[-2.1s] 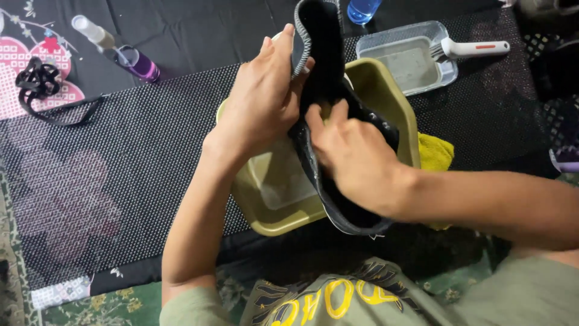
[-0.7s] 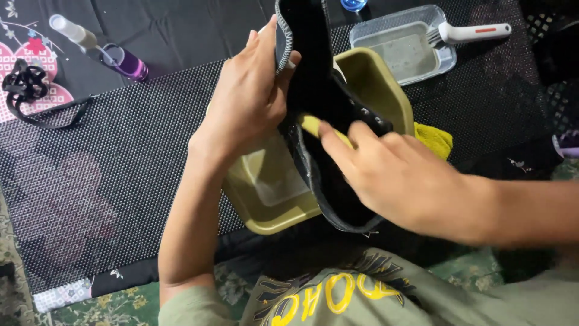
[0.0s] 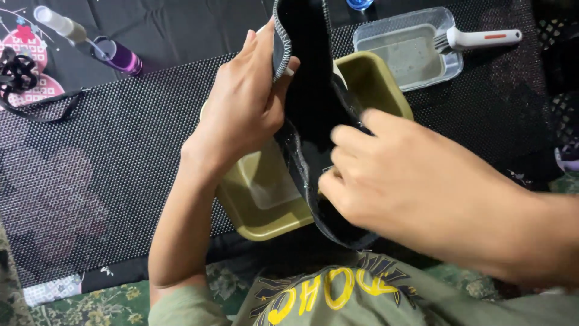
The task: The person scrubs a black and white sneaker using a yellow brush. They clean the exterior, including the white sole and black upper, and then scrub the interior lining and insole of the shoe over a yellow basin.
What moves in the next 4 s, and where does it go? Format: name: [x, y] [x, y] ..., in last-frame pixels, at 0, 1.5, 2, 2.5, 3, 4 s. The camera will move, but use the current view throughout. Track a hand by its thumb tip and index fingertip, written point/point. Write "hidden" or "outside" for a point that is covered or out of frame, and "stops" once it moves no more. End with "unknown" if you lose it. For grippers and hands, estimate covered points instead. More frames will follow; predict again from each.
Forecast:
yellow scrub brush: [337, 170] [344, 130] [348, 129] [340, 137] [334, 148] [316, 133]
left hand: [293, 64]/[286, 14] [293, 76]/[284, 15] [290, 78]/[287, 23] [290, 76]/[285, 36] [290, 76]/[280, 29] [288, 65]/[291, 34]
right hand: [355, 183]/[361, 188] [343, 188]/[350, 187] [345, 182]/[348, 180] [354, 140]/[343, 133] [355, 171]/[330, 130] [323, 160]/[304, 122]

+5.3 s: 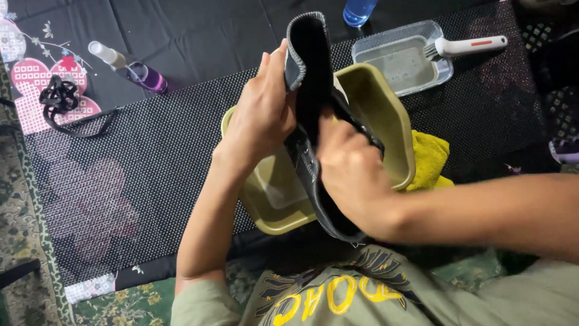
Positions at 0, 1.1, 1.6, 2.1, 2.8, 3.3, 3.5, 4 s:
yellow scrub brush: [333, 122] [360, 169] [354, 151] [382, 188] [377, 214] [415, 80] [415, 74] [440, 66]
left hand: [289, 93]/[289, 42] [290, 94]/[286, 45] [285, 95]/[288, 45] [289, 92]/[291, 42] [291, 82]/[288, 81] [291, 76]/[288, 78] [291, 77]/[288, 79] [291, 77]/[291, 71]
right hand: [336, 140]/[338, 139] [364, 175]/[357, 164] [368, 168]/[359, 160] [404, 193]/[390, 187] [401, 219]/[364, 198] [420, 89]/[414, 68] [418, 88]/[416, 67] [447, 80]/[439, 53]

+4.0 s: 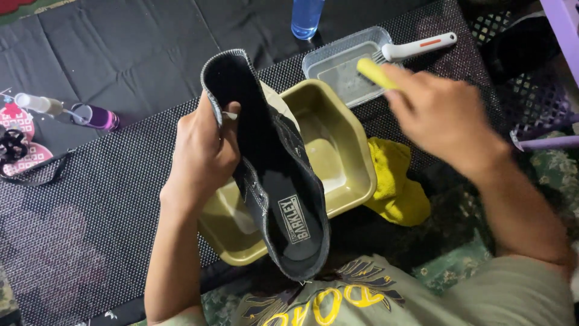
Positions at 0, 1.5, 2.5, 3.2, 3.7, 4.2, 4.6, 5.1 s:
yellow scrub brush: [385, 80] [272, 178] [272, 175] [273, 185] [293, 216] [298, 235] [296, 225] [280, 197]
left hand: [232, 111]/[232, 105] [233, 114]/[234, 112] [234, 105]/[222, 120] [232, 117]/[229, 116] [233, 120]/[233, 112] [234, 117]/[232, 115] [233, 119]/[234, 114] [235, 121]/[236, 111]
right hand: [393, 92]/[382, 66] [296, 196]/[274, 173] [296, 191]/[287, 193] [291, 197]/[287, 206] [305, 225]/[312, 231] [310, 243]/[315, 246] [315, 231]/[309, 233] [295, 206]/[297, 210]

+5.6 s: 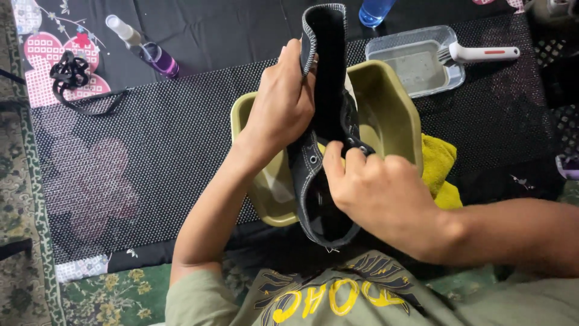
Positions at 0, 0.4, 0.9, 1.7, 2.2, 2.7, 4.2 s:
yellow scrub brush: [333, 157] [366, 218] [381, 122] [392, 47] [379, 29] outside [310, 41]
left hand: [305, 73]/[306, 70] [306, 73]/[307, 69] [307, 81]/[313, 36] [313, 46]/[304, 71] [310, 36]/[327, 25] [307, 39]/[331, 31] [306, 53]/[299, 42]
right hand: [353, 166]/[341, 149] [376, 232]/[364, 202] [399, 132]/[379, 114] [398, 63]/[386, 32] [381, 38]/[374, 14] outside [335, 24]/[329, 23]

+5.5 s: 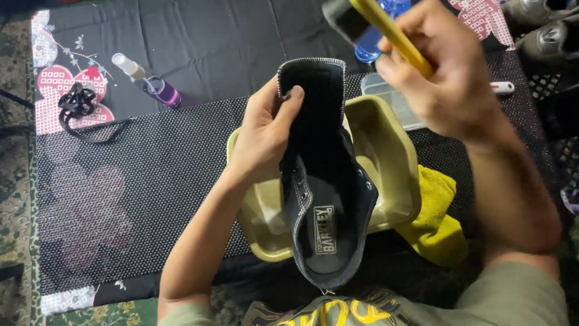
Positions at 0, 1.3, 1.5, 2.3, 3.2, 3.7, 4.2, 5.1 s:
yellow scrub brush: [387, 29] [452, 102] [501, 100] [324, 190] [310, 162] [308, 169] [330, 217] [424, 54]
left hand: [301, 86]/[315, 92] [304, 90]/[311, 100] [303, 87]/[303, 82] [284, 171]/[280, 185] [281, 168]/[278, 181] [282, 169]/[280, 181] [282, 165]/[278, 181] [296, 101]/[266, 66]
right hand: [384, 54]/[391, 56] [455, 113]/[459, 94] [494, 117]/[513, 90] [359, 219]/[341, 184] [314, 164]/[315, 170] [326, 187]/[320, 189] [362, 231]/[349, 215] [454, 74]/outside

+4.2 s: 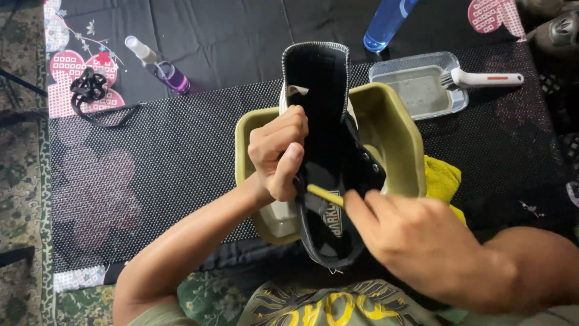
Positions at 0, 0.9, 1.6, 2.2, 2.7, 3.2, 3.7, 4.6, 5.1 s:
yellow scrub brush: [338, 199] [441, 29] [338, 3] [355, 127] [365, 77] [363, 65] [364, 59] [343, 122] [352, 93]
left hand: [295, 142]/[290, 160] [309, 81]/[281, 45] [315, 56]/[324, 84] [307, 57]/[327, 77] [304, 53]/[331, 68] [300, 50]/[324, 73] [295, 49]/[320, 72] [290, 45]/[342, 75] [290, 47]/[308, 87]
right hand: [370, 214]/[357, 198] [470, 49]/outside [372, 27]/outside [369, 144]/[363, 118] [388, 88]/[373, 72] [383, 78]/[372, 73] [386, 68]/[385, 66] [362, 124]/[346, 114] [375, 103]/[362, 97]

